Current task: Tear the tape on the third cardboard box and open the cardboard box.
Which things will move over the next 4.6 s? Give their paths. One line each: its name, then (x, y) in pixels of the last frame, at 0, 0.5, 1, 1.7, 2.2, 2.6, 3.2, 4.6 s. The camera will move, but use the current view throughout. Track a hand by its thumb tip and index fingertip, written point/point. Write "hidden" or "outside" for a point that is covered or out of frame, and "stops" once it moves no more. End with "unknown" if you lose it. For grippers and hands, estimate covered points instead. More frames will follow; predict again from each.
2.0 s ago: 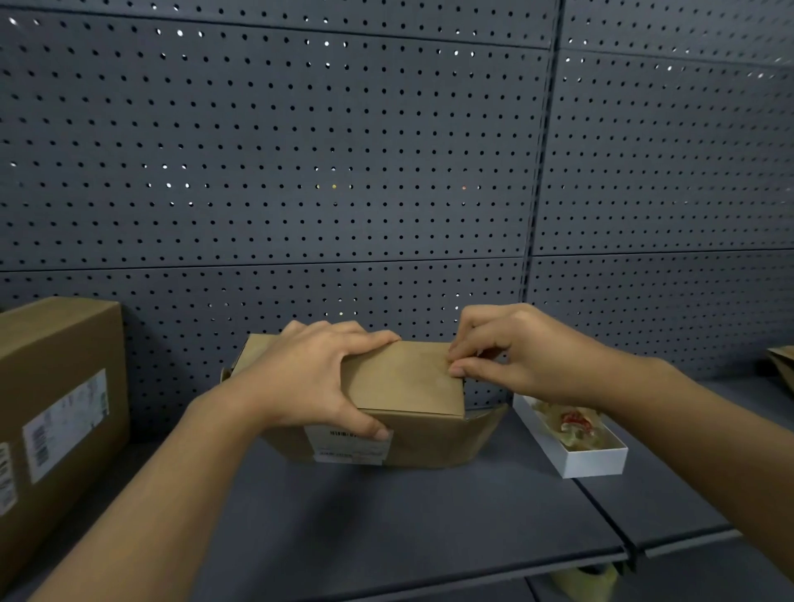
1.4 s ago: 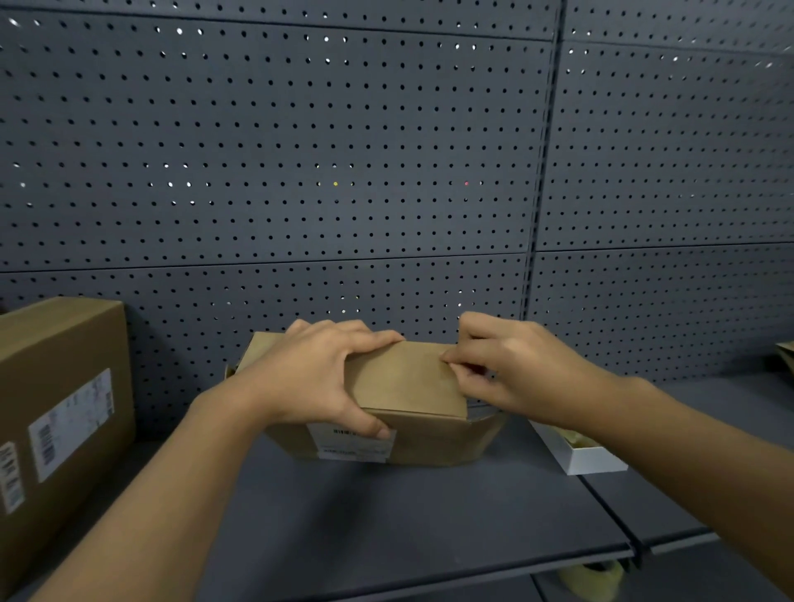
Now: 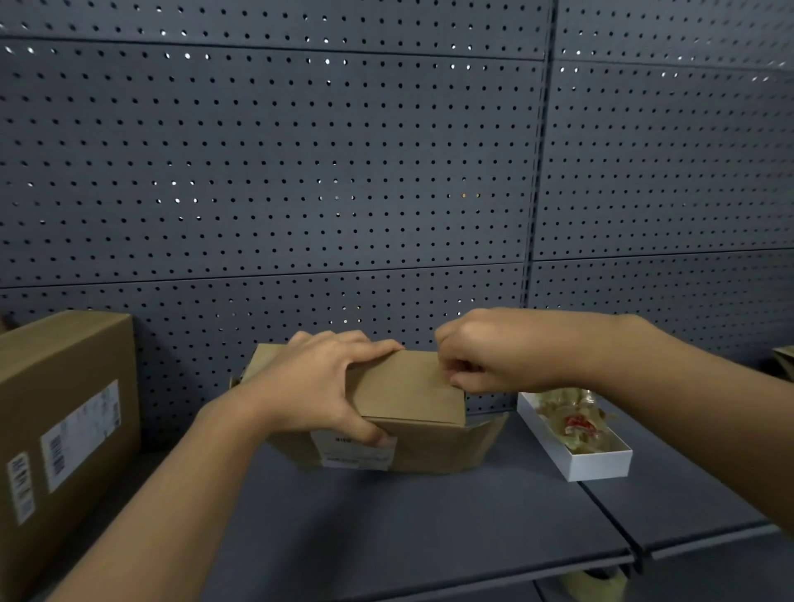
small cardboard box with loose flaps and shipping label: (372, 411) (372, 409) (371, 407) (375, 405) (377, 404) (375, 404) (376, 405) (381, 396)
left hand: (395, 442)/(408, 347) (396, 443)/(408, 347) (391, 439)/(404, 342) (394, 434)/(409, 341) (393, 427)/(408, 338) (393, 429)/(405, 337) (393, 432)/(407, 341) (403, 457)/(404, 317)
right hand: (450, 373)/(466, 379) (460, 381)/(468, 376) (459, 371)/(461, 370) (472, 361)/(452, 366) (445, 366)/(452, 364) (451, 372)/(449, 372) (458, 365)/(468, 367) (446, 371)/(436, 333)

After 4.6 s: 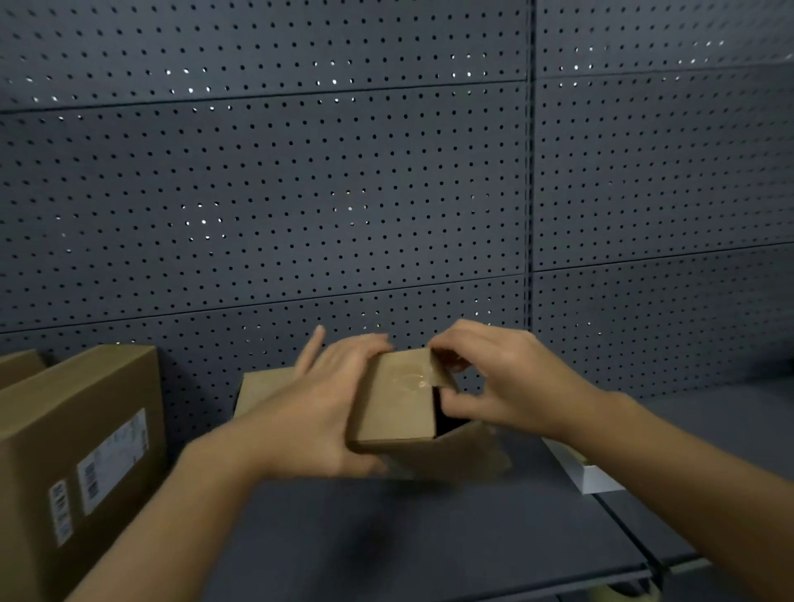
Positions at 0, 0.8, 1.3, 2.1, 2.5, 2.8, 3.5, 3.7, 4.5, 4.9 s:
small cardboard box with loose flaps and shipping label: (378, 416) (398, 426) (400, 427) (395, 422) (393, 423) (389, 422) (400, 415) (400, 415) (400, 422) (422, 421)
left hand: (401, 475)/(398, 338) (478, 466)/(455, 343) (476, 465)/(460, 345) (469, 462)/(456, 350) (470, 463)/(457, 353) (464, 463)/(454, 354) (471, 357)/(450, 349) (470, 356)/(462, 350) (450, 474)/(447, 352) (382, 480)/(378, 352)
right hand: (439, 389)/(429, 353) (469, 377)/(468, 354) (481, 381)/(468, 358) (456, 368)/(475, 374) (461, 372)/(482, 387) (469, 373)/(469, 382) (472, 368)/(470, 366) (474, 370)/(466, 359) (478, 423)/(465, 393) (479, 411)/(484, 418)

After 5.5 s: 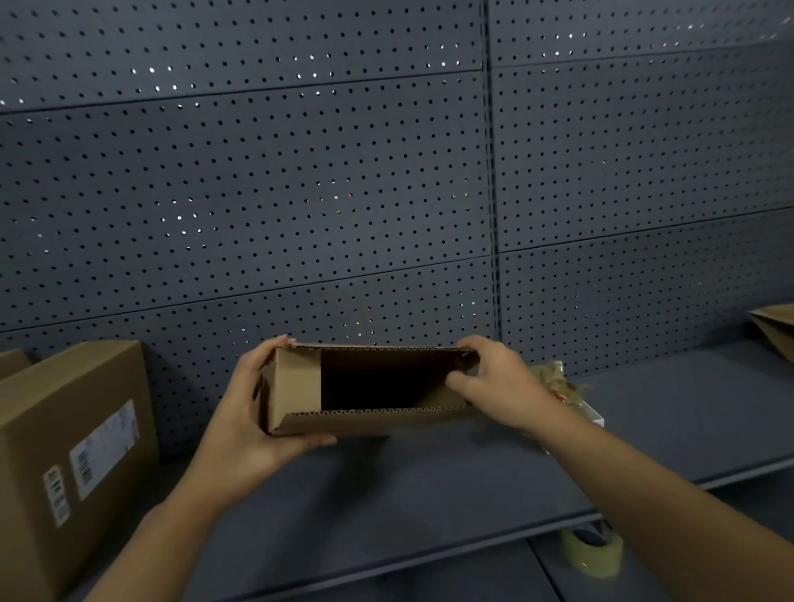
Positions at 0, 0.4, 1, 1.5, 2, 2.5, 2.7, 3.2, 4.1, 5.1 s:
small cardboard box with loose flaps and shipping label: (370, 389) (376, 381) (326, 421) (419, 398) (429, 409) (429, 417) (429, 424) (420, 398) (402, 408) (410, 402)
left hand: (332, 446)/(296, 344) (356, 431)/(304, 335) (386, 442)/(374, 348) (325, 471)/(305, 354) (359, 456)/(340, 402) (358, 458)/(349, 409) (358, 469)/(344, 415) (336, 442)/(313, 388) (323, 386)/(337, 375) (354, 470)/(334, 476)
right hand: (449, 375)/(450, 358) (446, 349)/(450, 334) (386, 399)/(391, 378) (513, 363)/(508, 366) (521, 360)/(524, 361) (458, 391)/(496, 363) (452, 401)/(487, 377) (343, 446)/(353, 370) (366, 447)/(375, 365) (362, 385)/(388, 349)

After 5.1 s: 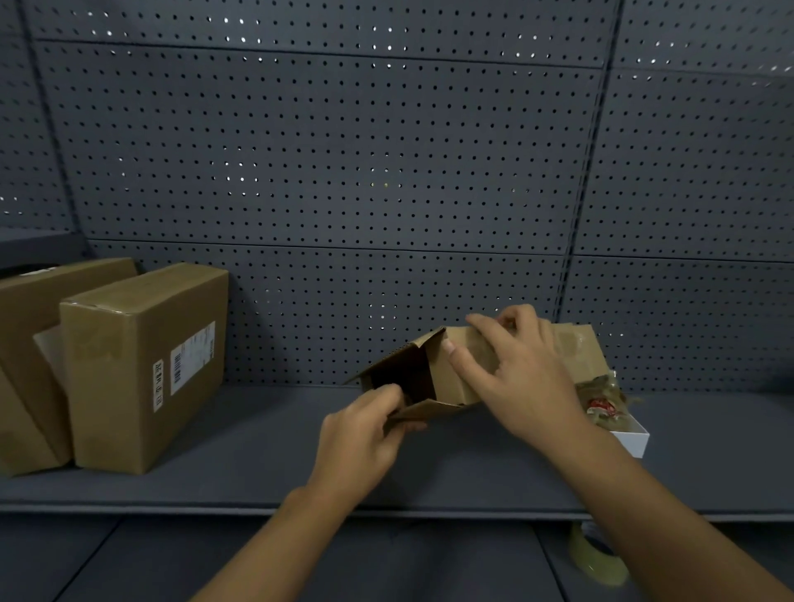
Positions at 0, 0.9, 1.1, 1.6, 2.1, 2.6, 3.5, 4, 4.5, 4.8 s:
small cardboard box with loose flaps and shipping label: (484, 370) (476, 353) (478, 355) (468, 361) (464, 372) (459, 413) (459, 475) (470, 403) (442, 334) (441, 374)
left hand: (418, 420)/(401, 421) (410, 405)/(440, 374) (414, 399)/(431, 382) (378, 426)/(410, 384) (358, 403)/(333, 394) (343, 418)/(354, 377) (344, 458)/(376, 424) (373, 437)/(383, 419) (372, 372)/(379, 358) (355, 352)/(347, 339)
right hand: (451, 343)/(469, 319) (414, 364)/(441, 261) (417, 349)/(443, 273) (392, 330)/(390, 318) (384, 341)/(380, 332) (389, 486)/(372, 409) (464, 537)/(406, 472) (484, 408)/(483, 381) (558, 350)/(587, 343) (548, 362)/(534, 380)

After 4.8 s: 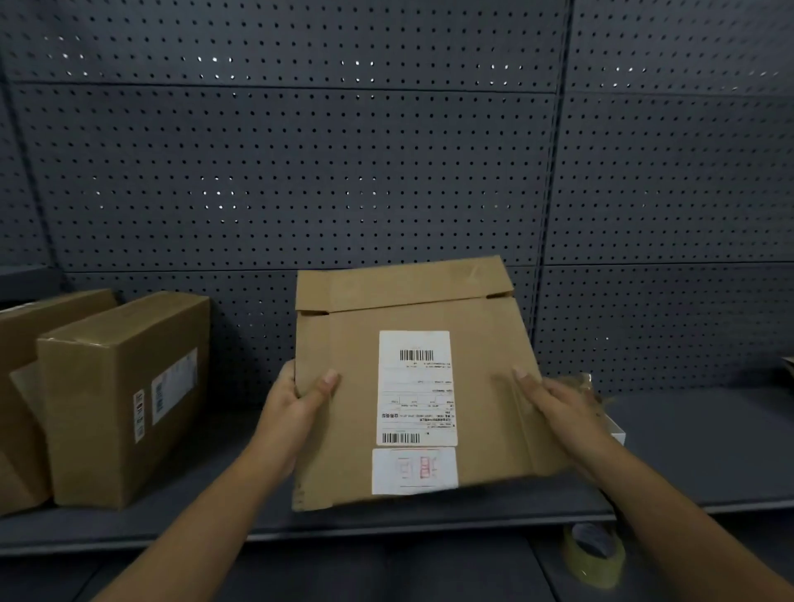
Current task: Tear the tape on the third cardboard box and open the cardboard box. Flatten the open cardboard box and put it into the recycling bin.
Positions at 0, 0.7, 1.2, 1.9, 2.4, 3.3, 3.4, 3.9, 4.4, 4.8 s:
small cardboard box with loose flaps and shipping label: (419, 387) (455, 413) (651, 483) outside outside outside outside outside outside outside
left hand: (336, 371)/(327, 359) (371, 382)/(368, 374) (530, 407)/(529, 390) outside outside outside outside outside outside outside
right hand: (520, 369)/(509, 388) (553, 368)/(548, 391) outside unknown

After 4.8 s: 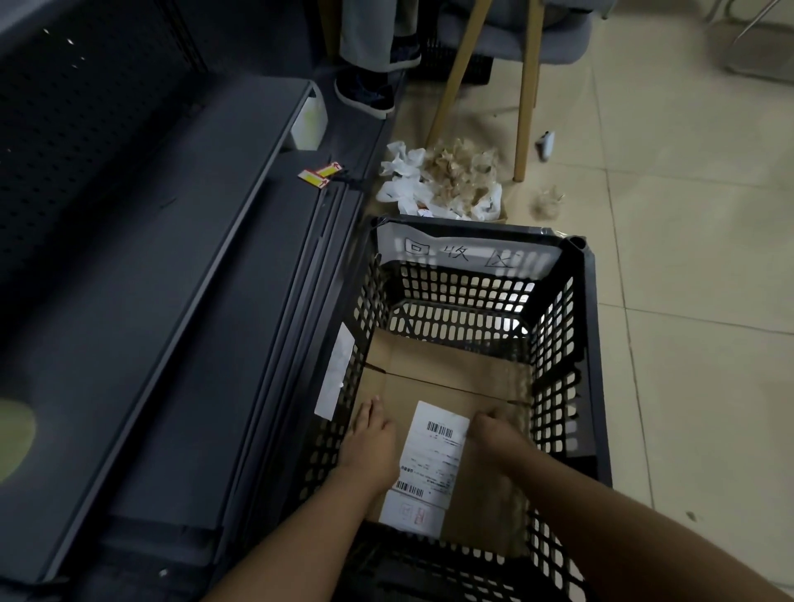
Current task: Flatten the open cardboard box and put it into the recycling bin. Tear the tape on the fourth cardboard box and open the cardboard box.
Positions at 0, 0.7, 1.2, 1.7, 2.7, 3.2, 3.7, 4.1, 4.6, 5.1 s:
small cardboard box with loose flaps and shipping label: (442, 441) (416, 550) (416, 550) hidden hidden hidden hidden hidden hidden hidden
left hand: (385, 453)/(388, 420) (333, 414)/(320, 387) unknown
right hand: (480, 433)/(481, 429) (433, 410)/(435, 382) (11, 576)/(23, 412) unknown

